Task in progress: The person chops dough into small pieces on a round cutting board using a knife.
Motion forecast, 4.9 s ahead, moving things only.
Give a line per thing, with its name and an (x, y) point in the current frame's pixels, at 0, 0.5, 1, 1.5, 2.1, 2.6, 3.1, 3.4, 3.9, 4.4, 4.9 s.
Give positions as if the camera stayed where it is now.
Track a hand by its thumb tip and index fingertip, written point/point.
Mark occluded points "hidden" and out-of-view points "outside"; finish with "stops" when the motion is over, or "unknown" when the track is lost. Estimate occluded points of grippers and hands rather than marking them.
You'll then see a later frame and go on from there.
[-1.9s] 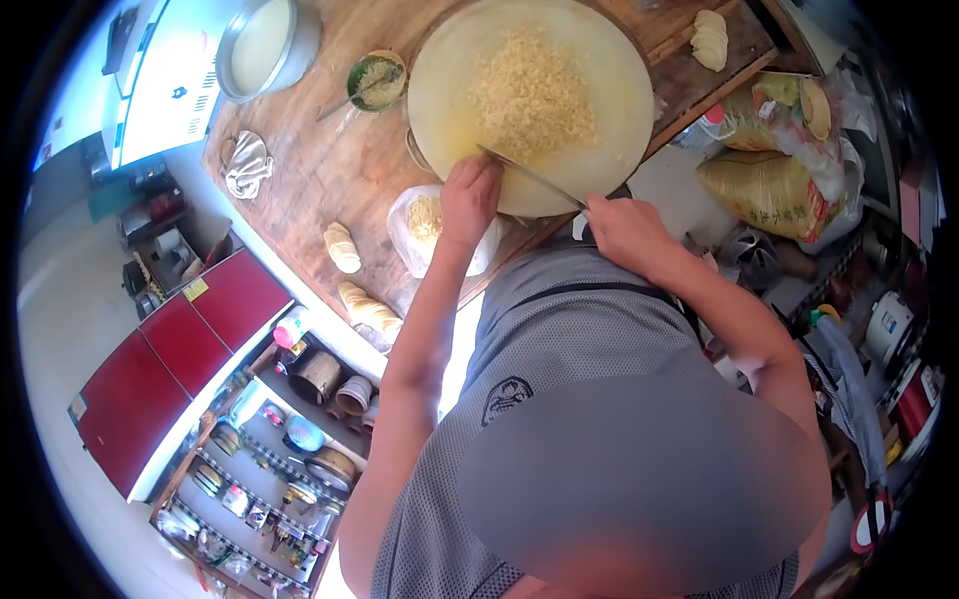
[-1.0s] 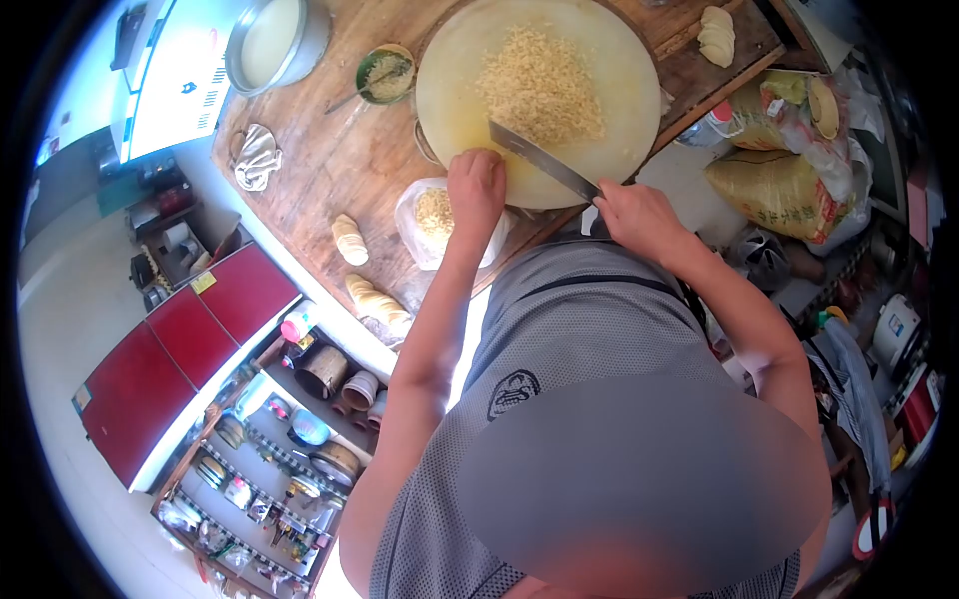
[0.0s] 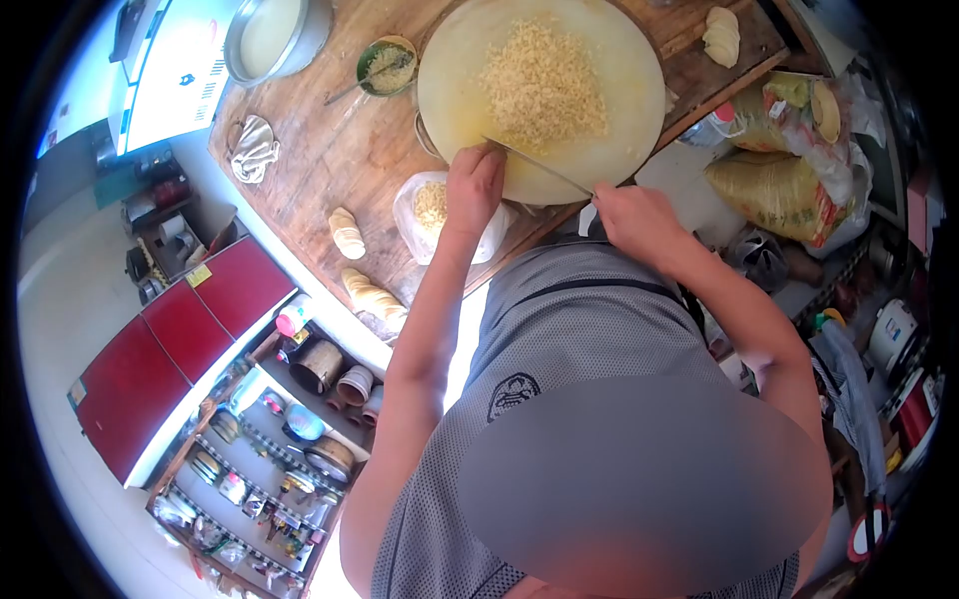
kitchen knife with black handle: (547, 169) (549, 169) (564, 149) (561, 145) (562, 148) (558, 153) (560, 153) (554, 150) (547, 149) (547, 155) (549, 162)
left hand: (501, 162)/(502, 155) (501, 161)/(501, 156) (494, 152)/(493, 146) (500, 143)/(499, 135) (506, 147)/(509, 139) (506, 147)/(508, 138) (505, 148)/(507, 140) (505, 151)/(506, 144) (492, 148)/(493, 141) (465, 159)/(467, 150) (488, 165)/(497, 157)
right hand: (604, 204)/(609, 203) (605, 205)/(610, 201) (620, 184)/(625, 188) (615, 186)/(625, 187) (614, 184)/(624, 185) (615, 189)/(619, 190) (618, 189)/(621, 191) (612, 190)/(617, 192) (606, 186)/(611, 186) (598, 193)/(609, 192) (608, 196)/(616, 197)

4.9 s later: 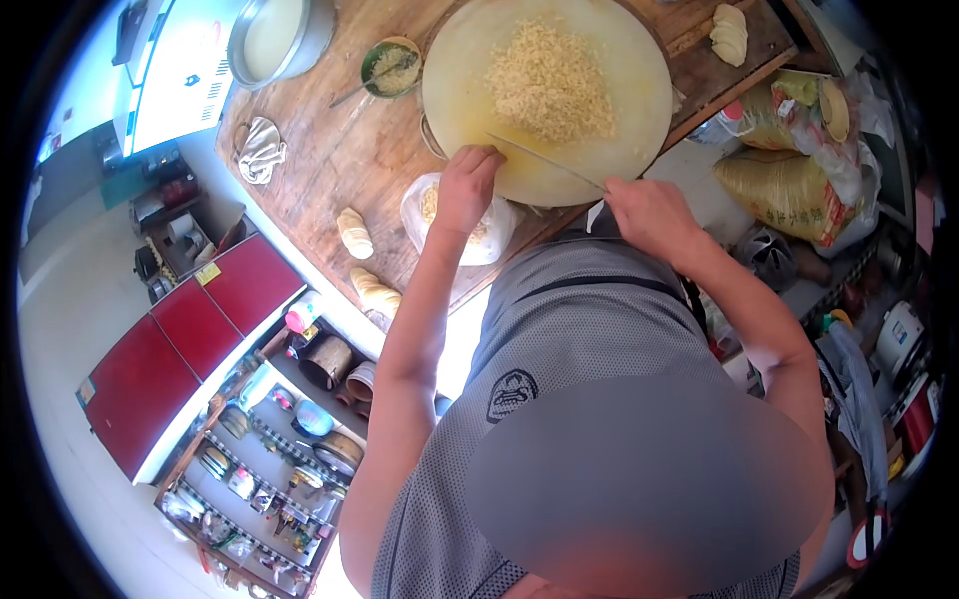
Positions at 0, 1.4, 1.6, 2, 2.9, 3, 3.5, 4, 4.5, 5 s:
kitchen knife with black handle: (554, 165) (549, 167) (546, 169) (549, 168) (614, 156) (610, 151) (580, 94) (575, 85) (570, 63) (558, 49)
left hand: (494, 168)/(503, 159) (493, 171)/(497, 162) (494, 167)/(495, 160) (486, 168)/(492, 163) (476, 170)/(476, 161) (486, 174)/(485, 165) (552, 128)/(533, 106) (527, 120)/(511, 122) (522, 103)/(506, 105) (508, 93)/(493, 93)
right hand: (614, 199)/(622, 200) (602, 205)/(613, 203) (599, 203)/(609, 202) (604, 199)/(613, 196) (674, 150)/(679, 139) (667, 134)/(669, 123) (633, 71)/(630, 71) (625, 73)/(619, 49) (617, 51)/(626, 30) (604, 37)/(615, 19)

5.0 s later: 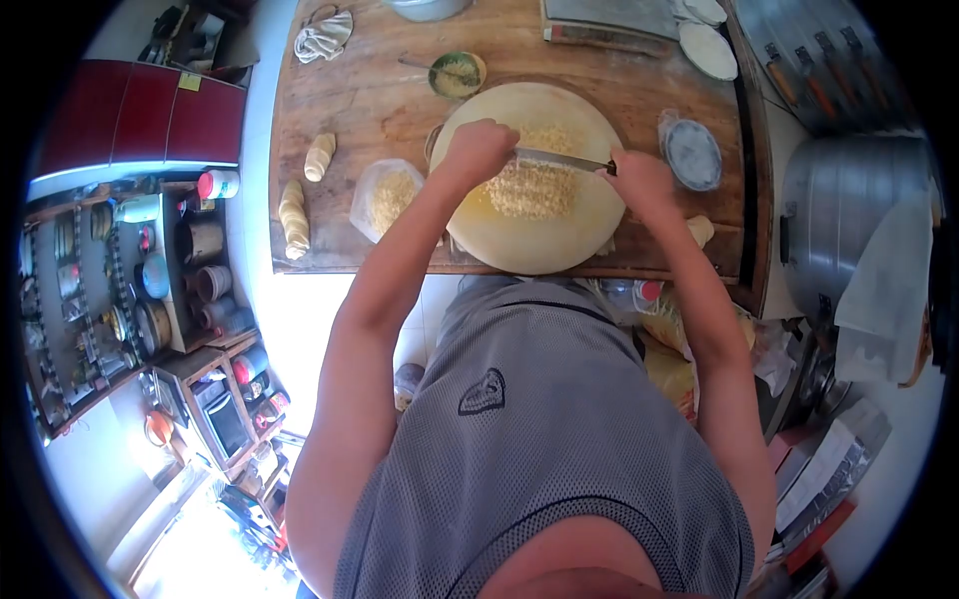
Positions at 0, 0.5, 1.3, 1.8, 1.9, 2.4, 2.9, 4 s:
kitchen knife with black handle: (563, 159) (560, 149) (563, 131) (521, 196) (513, 195) (517, 191) (524, 187) (545, 189)
left hand: (509, 158)/(500, 150) (509, 148)/(501, 142) (520, 126)/(510, 119) (493, 158)/(493, 143) (487, 152)/(490, 145) (497, 149)/(499, 137) (503, 142)/(506, 132) (529, 144)/(531, 131)
right hand: (598, 175)/(615, 170) (601, 160)/(617, 155) (601, 142)/(618, 138) (534, 246)/(555, 246) (521, 244)/(542, 248) (523, 236)/(542, 244) (530, 235)/(545, 239) (555, 240)/(569, 240)

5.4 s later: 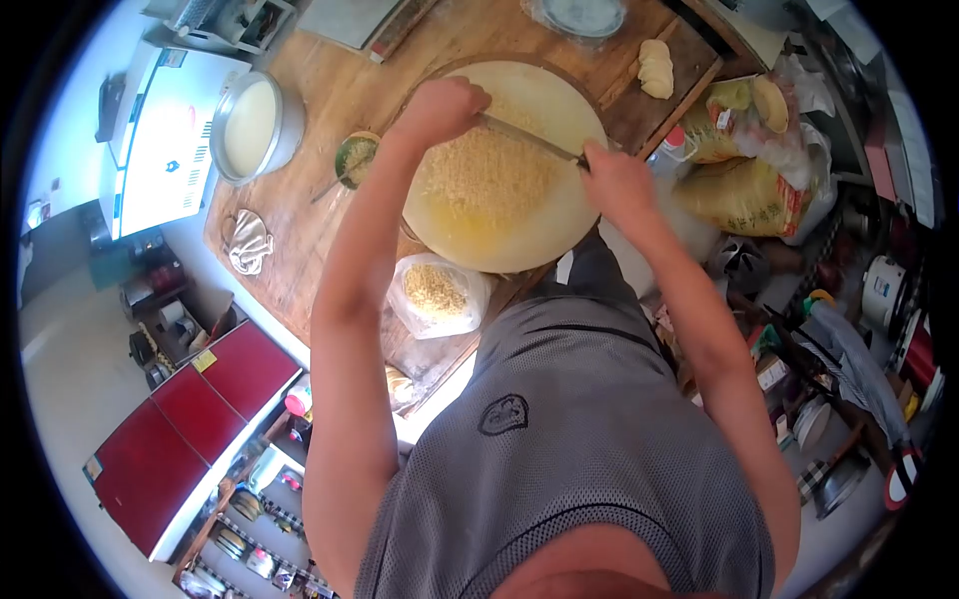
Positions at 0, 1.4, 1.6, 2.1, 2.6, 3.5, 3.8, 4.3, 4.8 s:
kitchen knife with black handle: (532, 139) (536, 118) (515, 99) (503, 109) (511, 96) (468, 127) (485, 149) (521, 162) (508, 151)
left hand: (480, 124)/(474, 115) (480, 102)/(470, 96) (459, 100)/(447, 94) (452, 127)/(439, 122) (453, 101)/(447, 96) (418, 156)/(410, 152) (463, 198)/(450, 203) (506, 209)/(496, 218) (496, 204)/(487, 213)
right hand: (585, 173)/(592, 165) (593, 138)/(600, 131) (571, 107)/(580, 101) (560, 105)/(561, 96) (566, 103)/(570, 93) (519, 104)/(520, 95) (517, 102)/(514, 91) (541, 111)/(535, 99) (525, 95)/(521, 90)

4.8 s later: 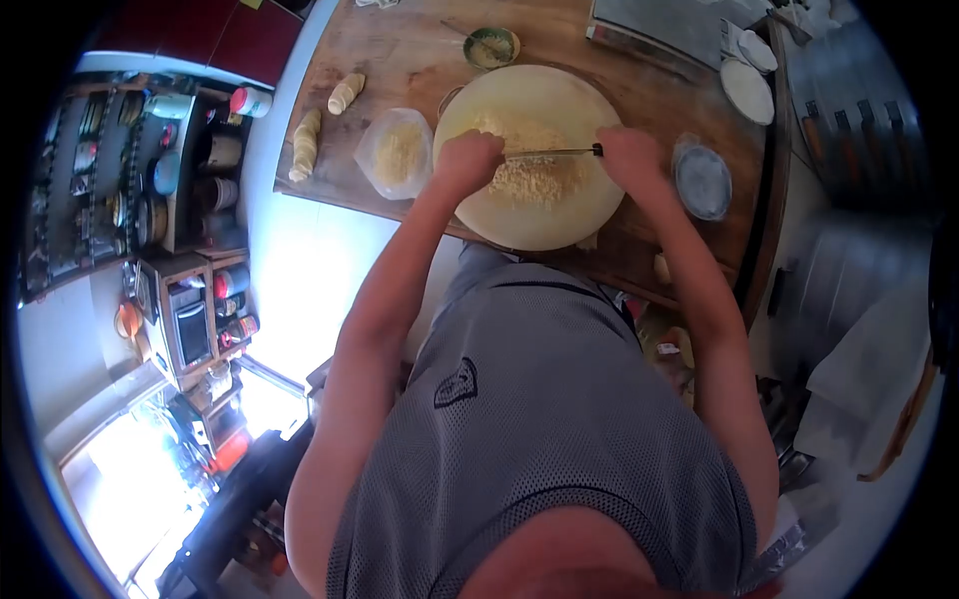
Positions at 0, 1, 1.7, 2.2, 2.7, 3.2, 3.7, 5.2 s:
kitchen knife with black handle: (550, 153) (550, 129) (548, 118) (546, 104) (543, 95) (545, 117) (551, 146) (554, 199)
left hand: (501, 161)/(491, 157) (499, 134)/(492, 131) (496, 124)/(491, 121) (493, 114)/(486, 109) (491, 105)/(483, 101) (495, 122)/(490, 119) (500, 149)/(492, 145) (501, 199)/(495, 194)
right hand: (604, 150)/(607, 145) (602, 131)/(608, 128) (598, 117)/(604, 113) (596, 100)/(597, 101) (588, 91)/(592, 90) (598, 109)/(602, 109) (606, 144)/(610, 143) (612, 198)/(614, 199)

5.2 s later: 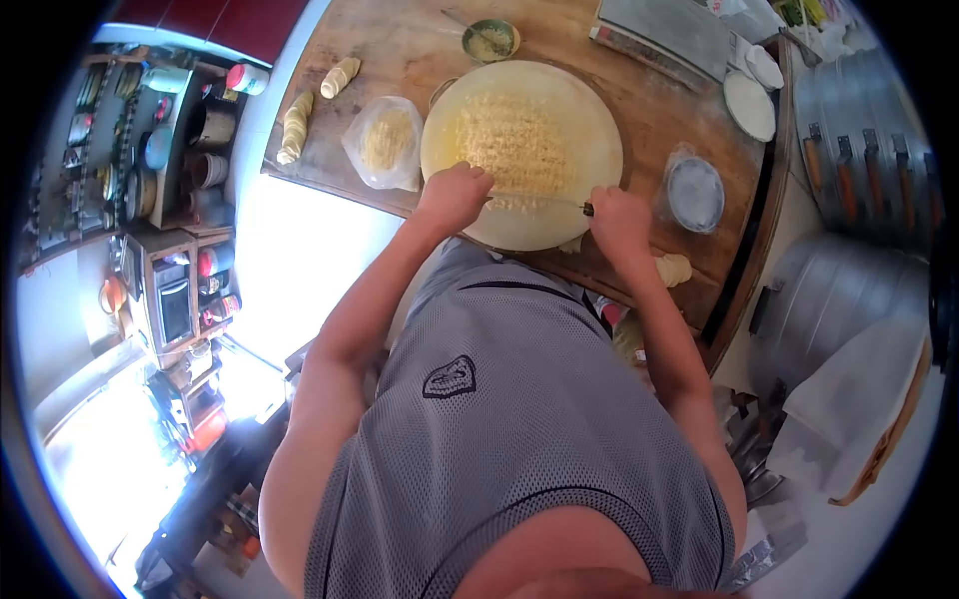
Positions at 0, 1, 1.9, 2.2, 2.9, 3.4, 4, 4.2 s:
kitchen knife with black handle: (539, 201) (520, 176) (535, 165) (541, 165) (553, 160) (563, 161) (571, 164) (551, 161)
left hand: (485, 197)/(479, 191) (487, 135)/(488, 127) (505, 123)/(506, 113) (511, 121)/(514, 112) (530, 119)/(530, 111) (540, 117)/(539, 109) (556, 121)/(557, 110) (537, 114)/(539, 102)
right hand: (600, 204)/(601, 205) (549, 219)/(558, 225) (562, 212)/(570, 216) (567, 211)/(575, 218) (579, 210)/(583, 214) (584, 210)/(589, 213) (593, 215)/(597, 218) (555, 213)/(565, 220)

